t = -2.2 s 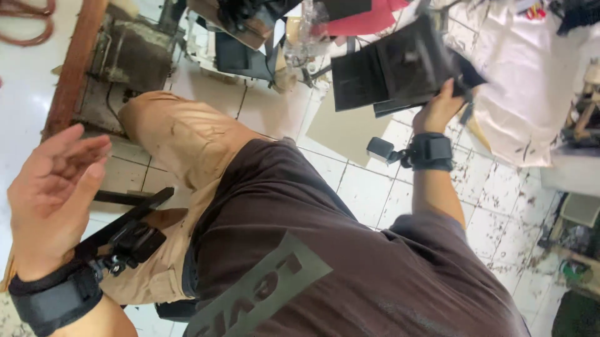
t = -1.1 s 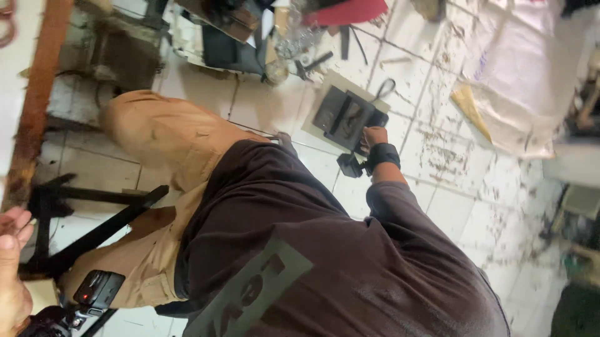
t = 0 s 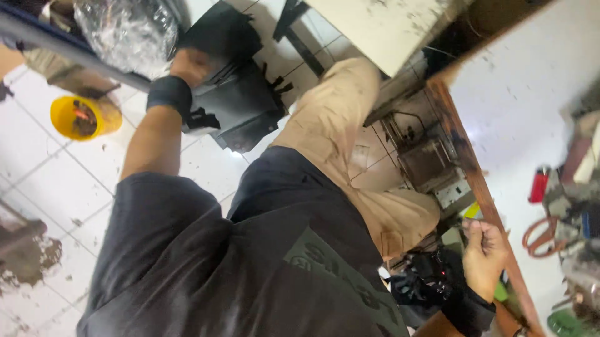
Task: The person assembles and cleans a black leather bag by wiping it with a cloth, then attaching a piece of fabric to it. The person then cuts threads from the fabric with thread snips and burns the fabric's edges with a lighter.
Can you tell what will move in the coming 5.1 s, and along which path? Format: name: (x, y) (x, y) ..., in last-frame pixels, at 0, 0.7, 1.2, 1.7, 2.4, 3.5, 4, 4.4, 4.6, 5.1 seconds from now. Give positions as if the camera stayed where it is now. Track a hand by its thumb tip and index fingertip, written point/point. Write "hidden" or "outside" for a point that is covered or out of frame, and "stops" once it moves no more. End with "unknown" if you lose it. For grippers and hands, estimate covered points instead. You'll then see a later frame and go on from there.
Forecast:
black leather bag with snap flap: (220, 39) (220, 47) (219, 52) (220, 46) (219, 40) outside outside outside outside outside
left hand: (214, 63)/(207, 58) (237, 79)/(212, 58) (242, 88)/(217, 71) (238, 79)/(217, 67) (185, 37)/(183, 32) outside outside outside outside outside
right hand: (474, 224)/(468, 226) (450, 195)/(450, 193) (453, 182)/(451, 181) (445, 174)/(444, 175) (437, 156)/(438, 151) outside outside outside outside outside

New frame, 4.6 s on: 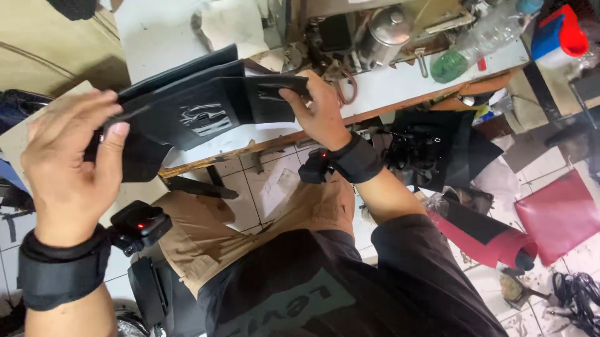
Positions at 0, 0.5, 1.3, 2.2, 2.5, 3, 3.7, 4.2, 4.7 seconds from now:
black leather bag with snap flap: (192, 110) (182, 103) (203, 110) (173, 160) (203, 172) (199, 178) (182, 161) stops
red lighter: hidden hidden hidden (253, 85) (252, 102) (239, 96) (249, 100) (241, 102) (256, 110)
left hand: (109, 132)/(104, 122) (71, 92)/(69, 73) (88, 107)/(69, 74) (156, 94)/(152, 64) (185, 100)/(183, 72) (184, 103)/(181, 76) (180, 101)/(182, 90) (189, 110)/(193, 102) (186, 108)/(189, 99)
right hand: (283, 91)/(287, 85) (312, 85)/(312, 76) (306, 102)/(299, 95) (262, 73)/(242, 79) (253, 65)/(236, 98) (238, 63)/(237, 106) (247, 74)/(252, 105) (240, 80)/(249, 106) (244, 97)/(235, 95)

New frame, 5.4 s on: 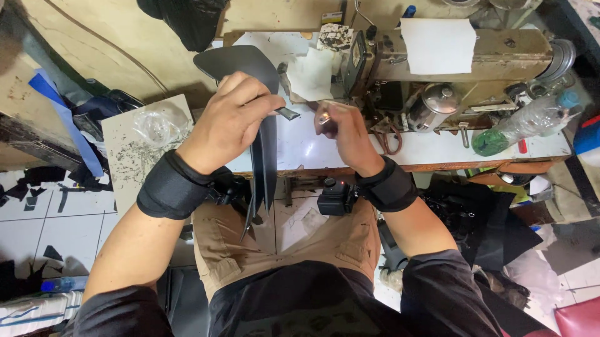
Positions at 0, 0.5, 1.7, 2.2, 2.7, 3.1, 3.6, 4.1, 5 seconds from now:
black leather bag with snap flap: (262, 145) (263, 148) (268, 150) (266, 150) (253, 140) (236, 138) (235, 133) (225, 118) (260, 151)
red lighter: (326, 124) (310, 122) (307, 126) (308, 117) (324, 107) (316, 131) (322, 137) stops
left hand: (264, 114)/(280, 102) (266, 113)/(280, 102) (257, 110)/(279, 79) (260, 107)/(280, 82) (237, 63)/(239, 66) (199, 51)/(207, 61) (204, 72)/(206, 69) unknown
right hand: (333, 106)/(323, 130) (315, 103)/(308, 125) (312, 105)/(304, 134) (313, 93)/(299, 119) (317, 111)/(315, 108) (319, 136)/(319, 122) (243, 190)/(247, 134) (280, 133)/(277, 116) (308, 182)/(292, 172)

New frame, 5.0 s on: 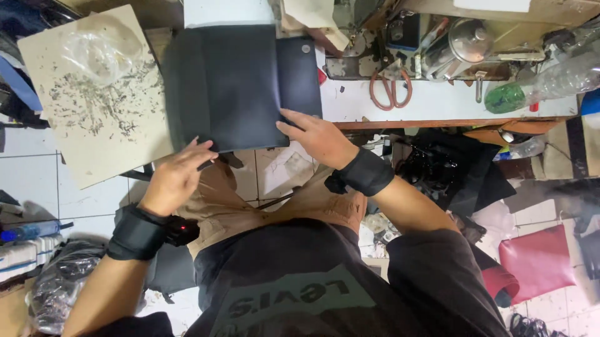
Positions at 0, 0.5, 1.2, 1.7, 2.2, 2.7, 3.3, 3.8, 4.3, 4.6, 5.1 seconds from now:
black leather bag with snap flap: (242, 89) (233, 88) (233, 88) (233, 88) (233, 88) (233, 88) (233, 88) (233, 88) (233, 88) (234, 106) (245, 103)
clear plastic bottle with green base: (542, 84) (542, 84) (542, 84) (542, 84) (567, 97) (584, 115) (581, 95) (567, 72) (456, 81) stops
small whitish wiping wad: hidden hidden hidden hidden hidden hidden hidden hidden hidden (244, 154) (207, 156)
left hand: (192, 168)/(212, 153) (206, 171)/(224, 153) (181, 178)/(189, 153) (156, 135)/(149, 124) (161, 137)/(150, 126) (166, 144)/(151, 131) (197, 170)/(167, 126) (203, 173)/(173, 129) (200, 171)/(185, 137) (201, 175)/(189, 141) (206, 170)/(200, 143)
right hand: (301, 132)/(283, 119) (401, 88)/(407, 72) (467, 96)/(467, 93) outside outside outside outside outside (503, 71)/(504, 60) (258, 144)/(253, 140) (218, 157)/(207, 155)

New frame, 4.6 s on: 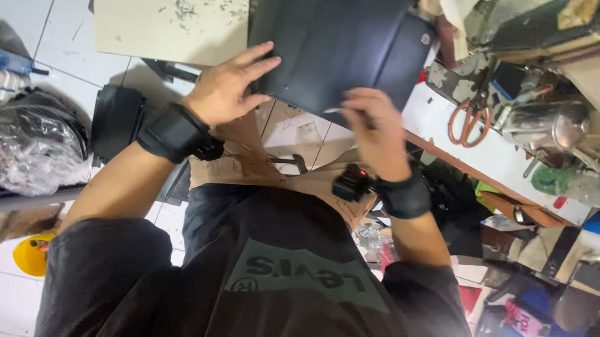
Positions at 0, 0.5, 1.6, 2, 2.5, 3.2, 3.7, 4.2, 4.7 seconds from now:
black leather bag with snap flap: (333, 49) (342, 53) (346, 53) (345, 54) (346, 50) (333, 59) (333, 60) (333, 57) (331, 63)
small whitish wiping wad: (333, 110) (289, 88) (294, 81) (306, 75) (322, 67) outside outside outside outside
left hand: (267, 103)/(279, 59) (270, 99)/(283, 67) (270, 91)/(281, 72) (272, 91)/(281, 73) (273, 92)/(281, 73) (302, 11)/outside (310, 17)/outside (313, 15)/outside (293, 1)/outside
right hand: (353, 108)/(354, 102) (298, 95)/(290, 87) (294, 82)/(296, 80) (301, 84)/(299, 80) (325, 75)/(323, 74) outside outside outside outside

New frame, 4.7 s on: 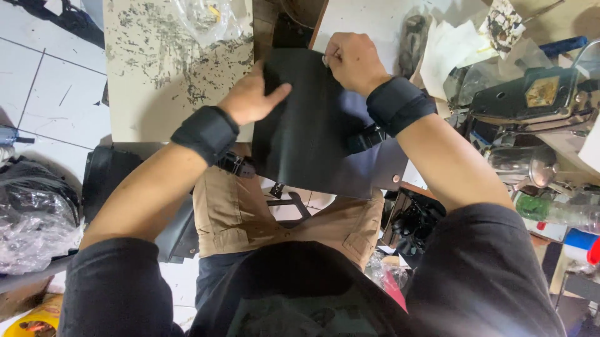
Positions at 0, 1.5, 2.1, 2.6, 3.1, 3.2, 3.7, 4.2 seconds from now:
black leather bag with snap flap: (321, 126) (329, 118) (394, 106) (330, 103) (320, 103) (318, 98) (314, 86) (312, 84)
small whitish wiping wad: (326, 60) (346, 130) (503, 131) (404, 152) (362, 115) (344, 110) (314, 84) (319, 97)
left hand: (287, 87)/(266, 65) (301, 177)/(320, 140) (338, 96)/(336, 79) (307, 51)/(287, 33) (298, 77)/(286, 52) (297, 96)/(278, 77) (307, 115)/(285, 110) (307, 117)/(285, 111)
right hand: (331, 59)/(331, 60) (353, 127)/(351, 124) (513, 137)/(518, 138) (413, 151)/(419, 149) (367, 115)/(372, 112) (352, 107)/(355, 103) (321, 84)/(322, 82) (323, 95)/(323, 93)

